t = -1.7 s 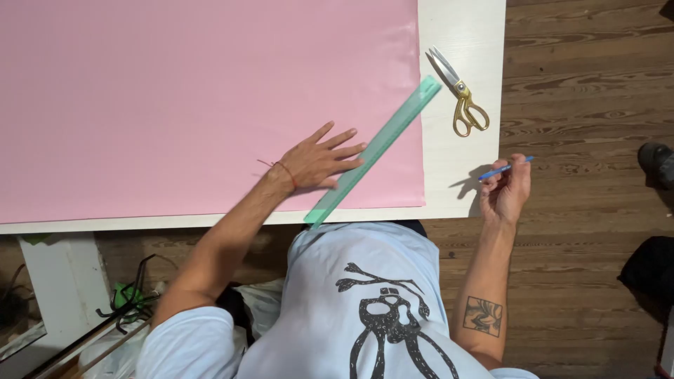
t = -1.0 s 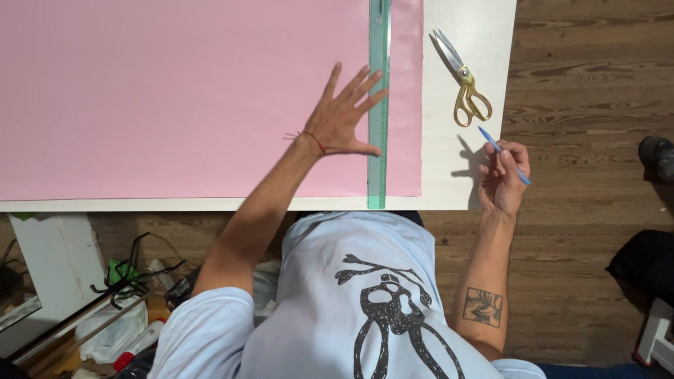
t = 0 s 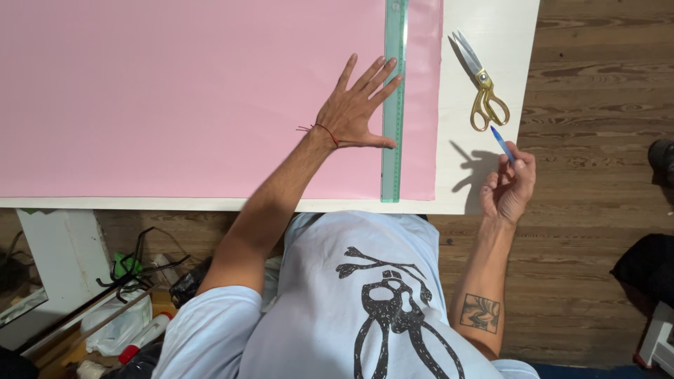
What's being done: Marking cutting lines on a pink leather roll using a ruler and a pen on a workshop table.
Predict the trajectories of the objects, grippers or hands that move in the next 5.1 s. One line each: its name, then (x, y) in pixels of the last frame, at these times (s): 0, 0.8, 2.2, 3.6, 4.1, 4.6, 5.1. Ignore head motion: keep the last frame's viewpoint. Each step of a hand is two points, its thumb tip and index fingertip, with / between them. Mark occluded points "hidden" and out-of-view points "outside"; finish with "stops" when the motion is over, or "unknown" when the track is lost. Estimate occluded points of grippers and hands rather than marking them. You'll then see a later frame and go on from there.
green transparent ruler: (394, 98) (402, 108) (405, 108) (273, 67) (271, 69) (280, 67) (292, 76)
blue ballpoint pen: (505, 149) (450, 34) (443, 43) (434, 178) (440, 157) (333, 14) outside
left hand: (396, 155)/(400, 78) (401, 161)/(407, 89) (402, 162)/(409, 95) (277, 129)/(274, 40) (272, 136)/(276, 43) (279, 138)/(280, 50) (291, 143)/(289, 58)
right hand: (520, 161)/(518, 160) (441, 19)/(447, 18) (434, 23)/(443, 35) (437, 155)/(436, 173) (439, 135)/(442, 152) outside outside

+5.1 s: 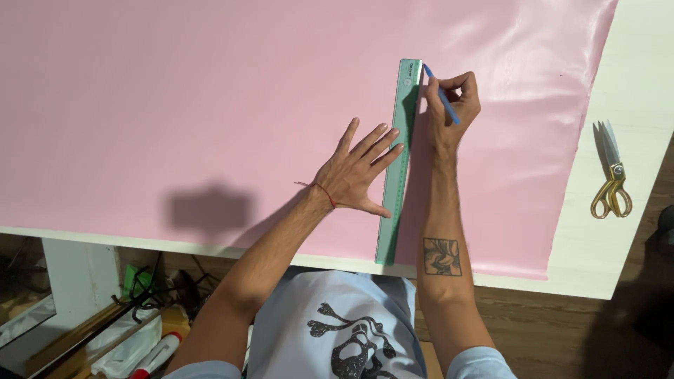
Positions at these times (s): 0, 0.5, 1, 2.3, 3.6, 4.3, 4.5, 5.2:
green transparent ruler: (399, 160) (399, 165) (399, 163) (404, 160) (288, 151) (275, 133) stops
blue ballpoint pen: (441, 95) (472, 106) (447, 91) (443, 95) (464, 127) (436, 165) stops
left hand: (390, 221)/(400, 144) (389, 227)/(400, 152) (389, 225)/(400, 150) (391, 220)/(404, 144) (285, 206)/(288, 129) (275, 193)/(279, 111) stops
right hand: (434, 77)/(443, 89) (454, 84)/(462, 92) (443, 74)/(452, 83) (440, 75)/(449, 93) (460, 107)/(466, 123) (435, 144)/(439, 161) stops

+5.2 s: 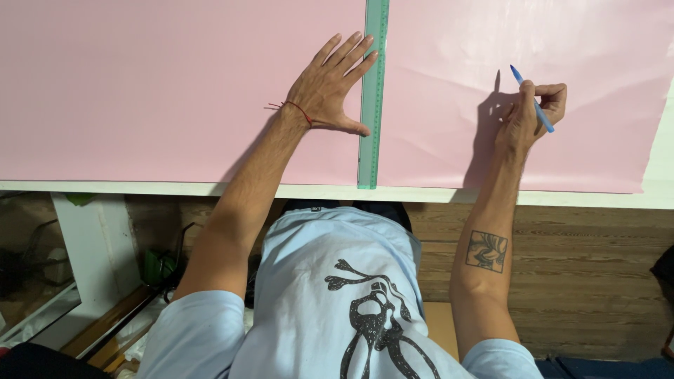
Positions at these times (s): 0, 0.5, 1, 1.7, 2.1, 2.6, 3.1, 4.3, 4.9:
green transparent ruler: (373, 78) (372, 73) (374, 77) (373, 65) (373, 65) (369, 72) (368, 80) (324, 94) (321, 93)
blue ballpoint pen: (532, 99) (535, 93) outside outside outside (415, 11) (422, 102) (482, 145) (482, 144)
left hand: (369, 143)/(374, 54) (367, 139)/(371, 49) (369, 136)/(372, 52) (369, 126)/(370, 45) (369, 125)/(371, 44) (364, 129)/(367, 47) (361, 138)/(368, 55) (319, 158)/(323, 75) (318, 159)/(319, 74)
right hand: (530, 77)/(536, 96) (532, 68)/(534, 88) outside outside outside outside/(418, 3) (414, 87)/(422, 96) (482, 127)/(483, 143) (482, 125)/(483, 143)

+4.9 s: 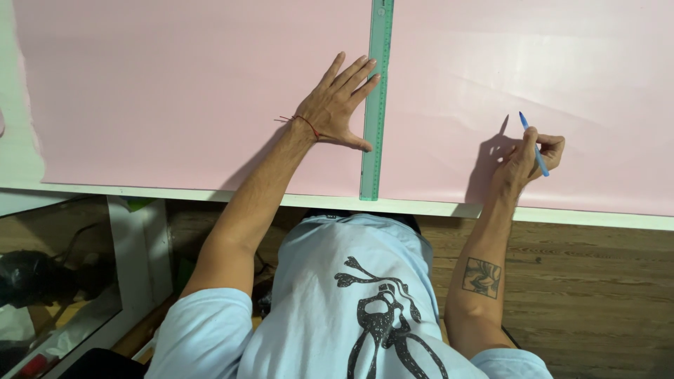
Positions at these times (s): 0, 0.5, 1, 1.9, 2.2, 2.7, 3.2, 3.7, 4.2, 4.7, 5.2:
green transparent ruler: (376, 94) (377, 92) (376, 104) (374, 99) (376, 102) (374, 103) (366, 112) (364, 98) (311, 96) (345, 85) (351, 78)
blue ballpoint pen: (534, 144) (502, 71) (414, 35) (412, 33) (413, 35) (450, 67) (460, 134) (472, 138) (535, 157) (524, 180) (518, 169)
left hand: (371, 159)/(373, 76) (371, 158)/(374, 76) (368, 164)/(374, 86) (367, 161)/(373, 83) (367, 161)/(374, 83) (364, 159)/(373, 82) (357, 158)/(369, 81) (358, 146)/(369, 70) (312, 141)/(310, 64) (342, 131)/(344, 52) (347, 127)/(349, 45)
right hand: (534, 125)/(534, 143) (499, 53)/(504, 70) (406, 20)/(417, 32) (407, 14)/(416, 29) (406, 13)/(416, 29) (445, 49)/(449, 61) (467, 118)/(458, 118) (480, 122)/(470, 122) (558, 149)/(537, 141) (548, 175)/(526, 167) (533, 165)/(516, 163)

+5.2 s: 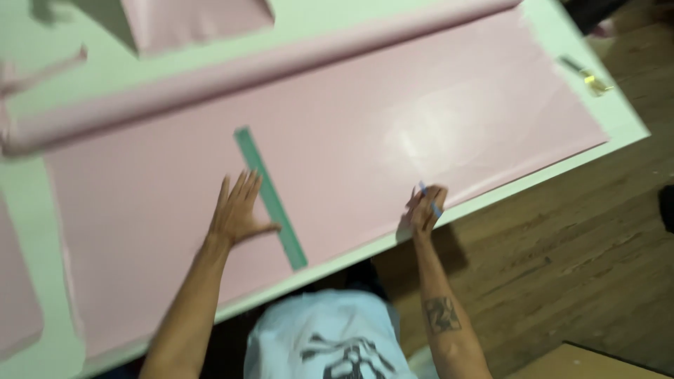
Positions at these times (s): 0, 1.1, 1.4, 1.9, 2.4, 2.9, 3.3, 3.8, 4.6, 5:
green transparent ruler: (270, 196) (272, 202) (277, 180) (282, 190) (282, 188) (274, 184) (272, 178) (288, 177) (288, 172) (288, 172)
blue ballpoint pen: (431, 201) (427, 208) (440, 190) (441, 194) (441, 189) (444, 192) (402, 163) (300, 122) (292, 123) (291, 124)
left hand: (283, 232)/(258, 174) (283, 238)/(262, 180) (291, 226)/(270, 169) (294, 229)/(272, 170) (295, 227)/(271, 168) (287, 230)/(267, 167) (286, 229)/(266, 167) (299, 220)/(279, 164) stops
right hand: (437, 195)/(429, 197) (433, 195)/(424, 198) (446, 183)/(436, 184) (448, 183)/(438, 184) (447, 180)/(438, 178) (455, 184)/(440, 184) (395, 150)/(396, 150) (287, 113)/(296, 116) (281, 112)/(294, 118) (280, 114)/(292, 118)

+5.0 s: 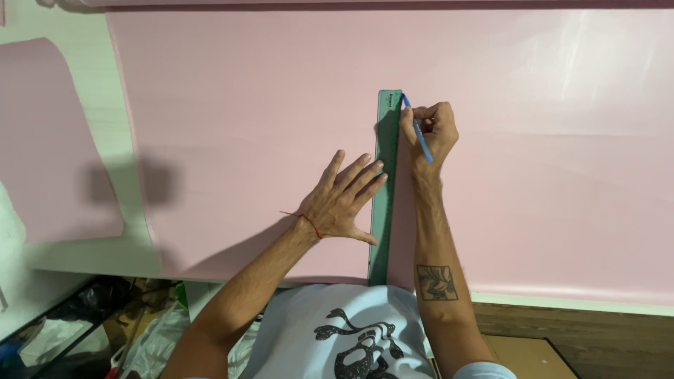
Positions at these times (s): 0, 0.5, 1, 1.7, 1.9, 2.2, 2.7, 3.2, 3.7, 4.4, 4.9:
green transparent ruler: (384, 188) (381, 197) (331, 195) (337, 191) (338, 191) (341, 190) (357, 179) (357, 165) (358, 161) (355, 167) (366, 172)
blue ballpoint pen: (417, 127) (444, 134) (509, 231) (511, 225) (507, 232) (510, 230) (437, 151) (395, 105) (392, 105) (415, 109) (497, 226)
left hand: (377, 250)/(381, 173) (375, 255)/(378, 178) (330, 250)/(328, 174) (333, 249)/(336, 168) (332, 248)/(337, 167) (335, 247)/(341, 166) (351, 234)/(353, 158) (351, 223)/(353, 149) (352, 220)/(354, 148) (350, 221)/(351, 149) (362, 230)/(363, 153)
right hand: (408, 106)/(422, 121) (437, 112)/(443, 126) (509, 211)/(508, 224) (511, 208)/(511, 223) (509, 212)/(509, 228) (512, 209)/(511, 225) (432, 131)/(437, 143) (385, 85)/(396, 97) (385, 83)/(395, 97) (407, 88)/(411, 104) (501, 207)/(494, 223)

